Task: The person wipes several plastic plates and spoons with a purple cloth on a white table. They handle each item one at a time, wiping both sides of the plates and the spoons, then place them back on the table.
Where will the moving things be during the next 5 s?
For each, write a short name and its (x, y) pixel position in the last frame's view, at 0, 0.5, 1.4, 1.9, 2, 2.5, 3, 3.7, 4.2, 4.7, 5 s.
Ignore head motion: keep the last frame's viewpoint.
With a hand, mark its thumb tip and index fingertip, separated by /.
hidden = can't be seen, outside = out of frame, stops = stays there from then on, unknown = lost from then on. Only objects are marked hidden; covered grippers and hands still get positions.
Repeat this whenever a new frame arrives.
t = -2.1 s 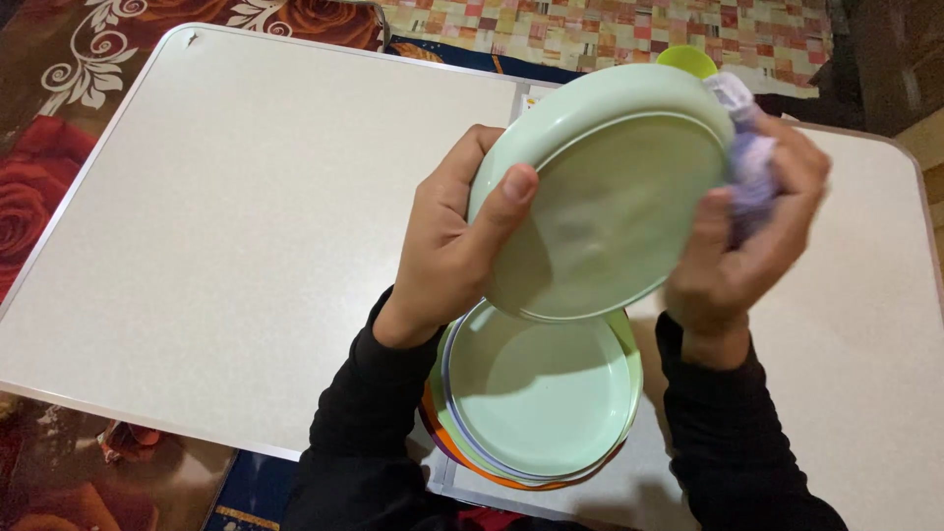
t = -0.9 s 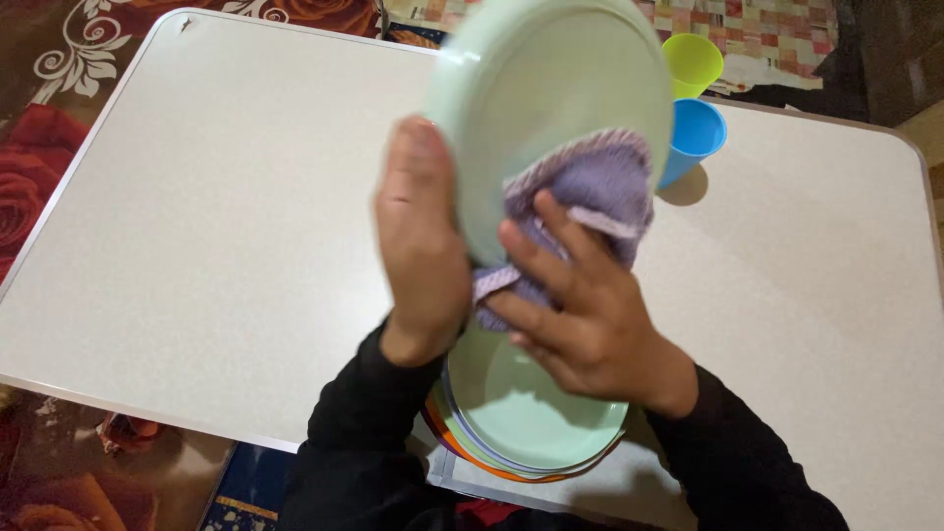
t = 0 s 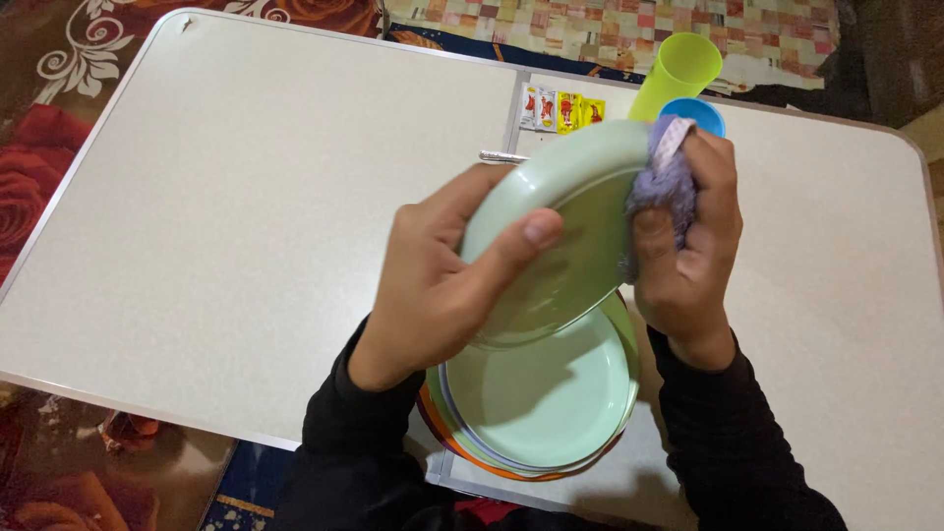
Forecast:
mint green plastic plate: (563, 233) (551, 207) (583, 160) (391, 138) (345, 127) (334, 135) (373, 106) (378, 133) stops
mint green plastic plate: (537, 376) (537, 376) (537, 376) (537, 376) (537, 376) (537, 376) (537, 376) (537, 376) (528, 375) (529, 360) (548, 343)
purple cloth: (664, 180) (681, 193) (735, 180) (540, 181) (495, 192) (386, 201) (400, 185) (586, 219) (547, 371) (556, 363) (562, 297)
left hand: (548, 220)/(556, 189) (474, 183)/(499, 165) (476, 197)/(466, 136) (347, 167)/(334, 133) (322, 158)/(315, 146) (331, 148)/(327, 161) (368, 122)/(346, 139) (238, 129)/(192, 127) (484, 326)/(478, 291) (470, 274)/(478, 273) (558, 243)/(547, 219)
right hand: (655, 209)/(668, 142) (697, 176)/(688, 122) (713, 178)/(769, 106) (531, 211)/(532, 146) (504, 224)/(494, 151) (393, 220)/(368, 169) (415, 196)/(413, 172) (583, 256)/(557, 150) (557, 423)/(532, 349) (590, 377)/(545, 348) (578, 319)/(548, 278)

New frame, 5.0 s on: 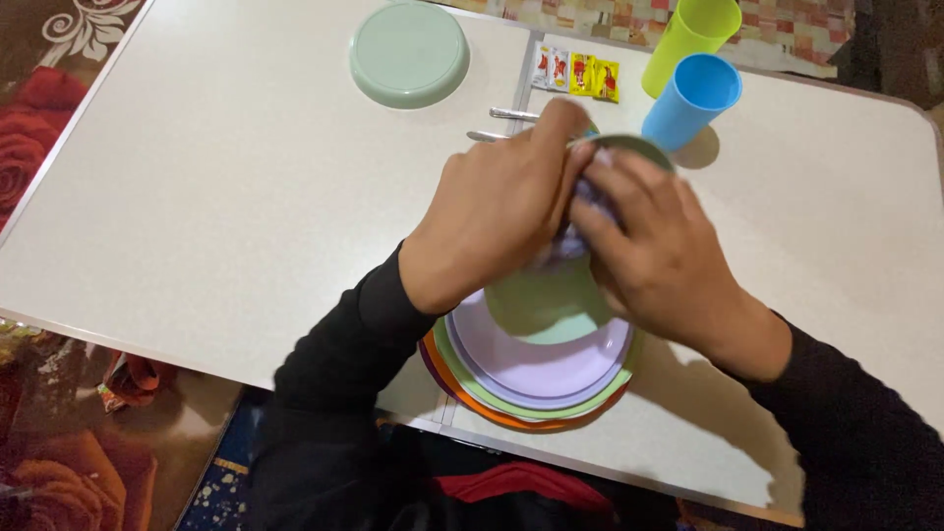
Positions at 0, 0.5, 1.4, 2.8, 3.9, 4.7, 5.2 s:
mint green plastic plate: (568, 258) (530, 95) (619, 193) (683, 90) (661, 126) (657, 126) (615, 141)
purple cloth: (583, 218) (584, 177) (796, 188) (603, 205) (774, 192) (799, 268) (700, 280)
left hand: (583, 153)/(572, 135) (428, 24)/(448, 9) (580, 165)/(539, 130) (559, 112)/(566, 152) (540, 71)/(510, 37) (447, 69)/(468, 93) (656, 249)/outside
right hand: (596, 243)/(570, 196) (608, 226)/(583, 148) (721, 209)/(789, 168) (569, 334)/(561, 252) (723, 198)/(807, 108) (765, 213)/(797, 204) (685, 247)/(725, 255)

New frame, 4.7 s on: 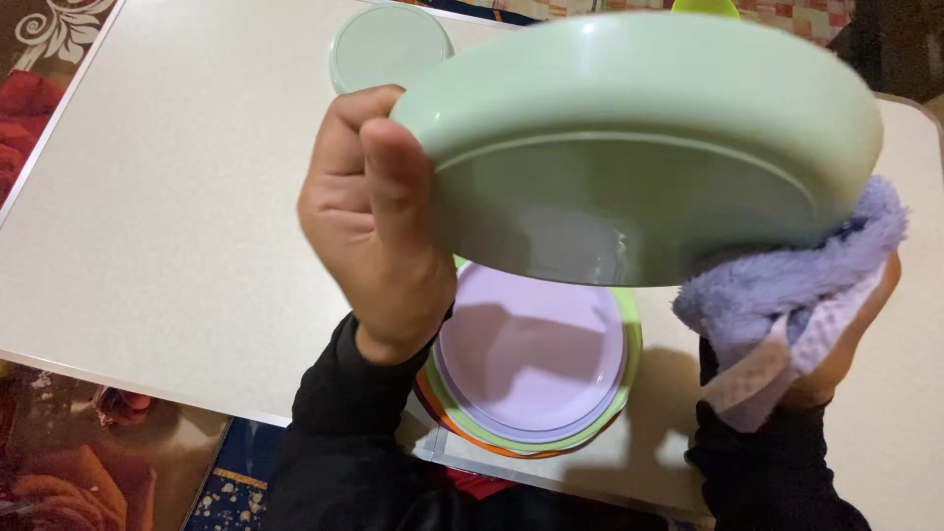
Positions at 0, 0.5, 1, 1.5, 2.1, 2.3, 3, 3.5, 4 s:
mint green plastic plate: (637, 155) (593, 174) (569, 169) (475, 160) (664, 294) (620, 239) (463, 159) (526, 143) (491, 149)
purple cloth: (789, 295) (684, 319) (646, 334) (639, 296) (709, 279) (681, 368) (618, 290) (673, 296) (643, 282)
left hand: (385, 134)/(425, 137) (630, 315)/(450, 3) (651, 329)/outside (378, 199)/(463, 113) (640, 368)/(679, 86) (612, 295)/(617, 43) (300, 93)/(419, 74) (559, 243)/outside (335, 82)/(470, 24)
right hand: (754, 236)/(789, 226) (668, 283)/(711, 293) (631, 319)/(659, 291) (653, 318)/(593, 297) (661, 310)/(658, 253) (713, 406)/(670, 324) (605, 357)/(593, 269) (625, 321)/(661, 251) (630, 287)/(635, 253)

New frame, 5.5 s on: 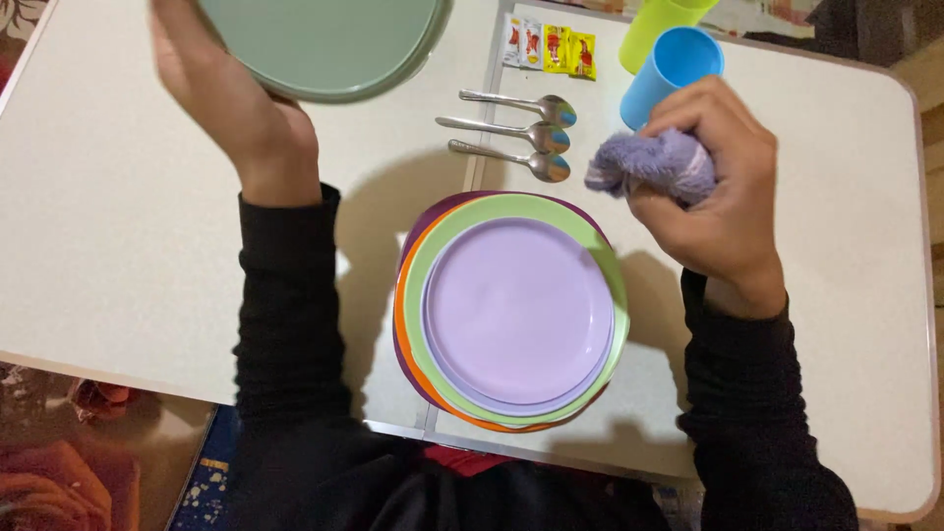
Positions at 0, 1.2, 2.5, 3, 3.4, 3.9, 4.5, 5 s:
mint green plastic plate: hidden (355, 85) (362, 97) (355, 52) stops
lilac plastic plate: (519, 311) (519, 311) (519, 311) (519, 311) (516, 313) (573, 229) (517, 111) (599, 229)
purple cloth: (653, 165) (468, 111) hidden (561, 340) (547, 344) (561, 240) (527, 229) (601, 212)
right hand: (637, 172)/(640, 145) (440, 144)/(382, 92) unknown

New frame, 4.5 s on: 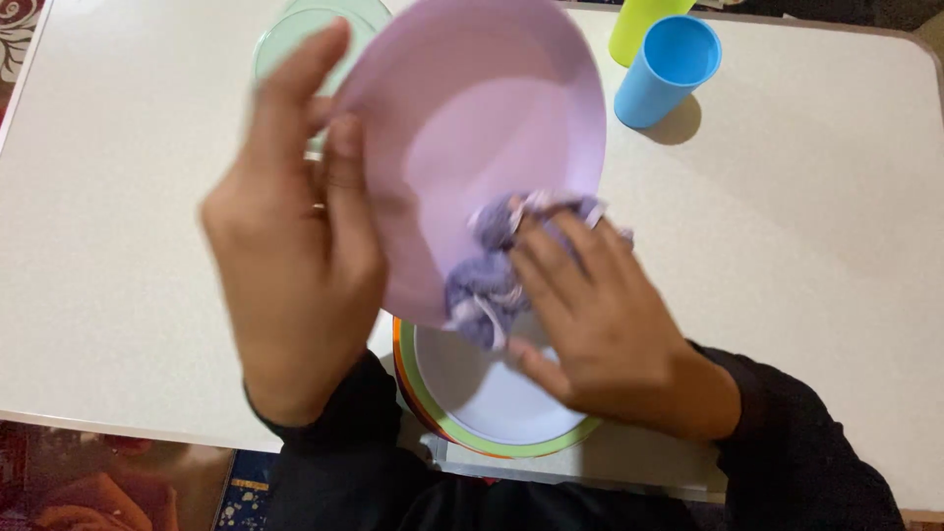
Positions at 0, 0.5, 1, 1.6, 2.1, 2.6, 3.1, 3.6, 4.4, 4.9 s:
lilac plastic plate: (469, 159) (580, 261) (471, 192) (514, 160) (526, 273) (597, 216) (603, 240) (594, 248) (597, 270) (602, 229)
purple cloth: (509, 258) (585, 236) (549, 227) (532, 291) (716, 272) (698, 208) (714, 164) (712, 192) (658, 265) (800, 214)
left hand: (341, 128)/(336, 41) (513, 248)/(561, 149) (355, 155)/(368, 64) (390, 100)/(403, 19) (473, 308)/(420, 239) (583, 275)/(535, 240) (498, 318)/(519, 303) (495, 313)/(491, 301) (579, 303)/(537, 304) (420, 240)/(443, 273)
right hand: (502, 346)/(514, 249) (521, 320)/(537, 264) (543, 303)/(547, 215) (506, 335)/(512, 289) (665, 290)/(688, 250) (601, 289)/(715, 202) (674, 240)/(741, 146) (673, 293)/(691, 153) (594, 337)/(647, 225) (755, 309)/(761, 164)

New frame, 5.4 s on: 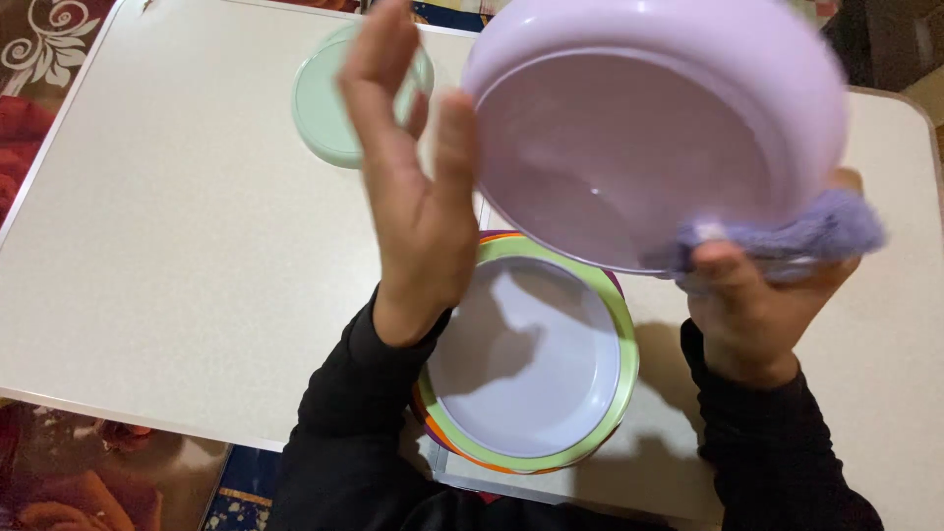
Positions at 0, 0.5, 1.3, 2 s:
lilac plastic plate: (652, 125) (623, 187) (320, 132) (339, 139)
purple cloth: (782, 240) (712, 350) (699, 265) (674, 311)
left hand: (458, 112)/(397, 15) (646, 294)/(497, 41) (262, 117)/(246, 128) (282, 111)/(240, 119)
right hand: (710, 248)/(796, 174) (675, 268)/(718, 211) (664, 294)/(687, 224) (739, 403)/(737, 345)

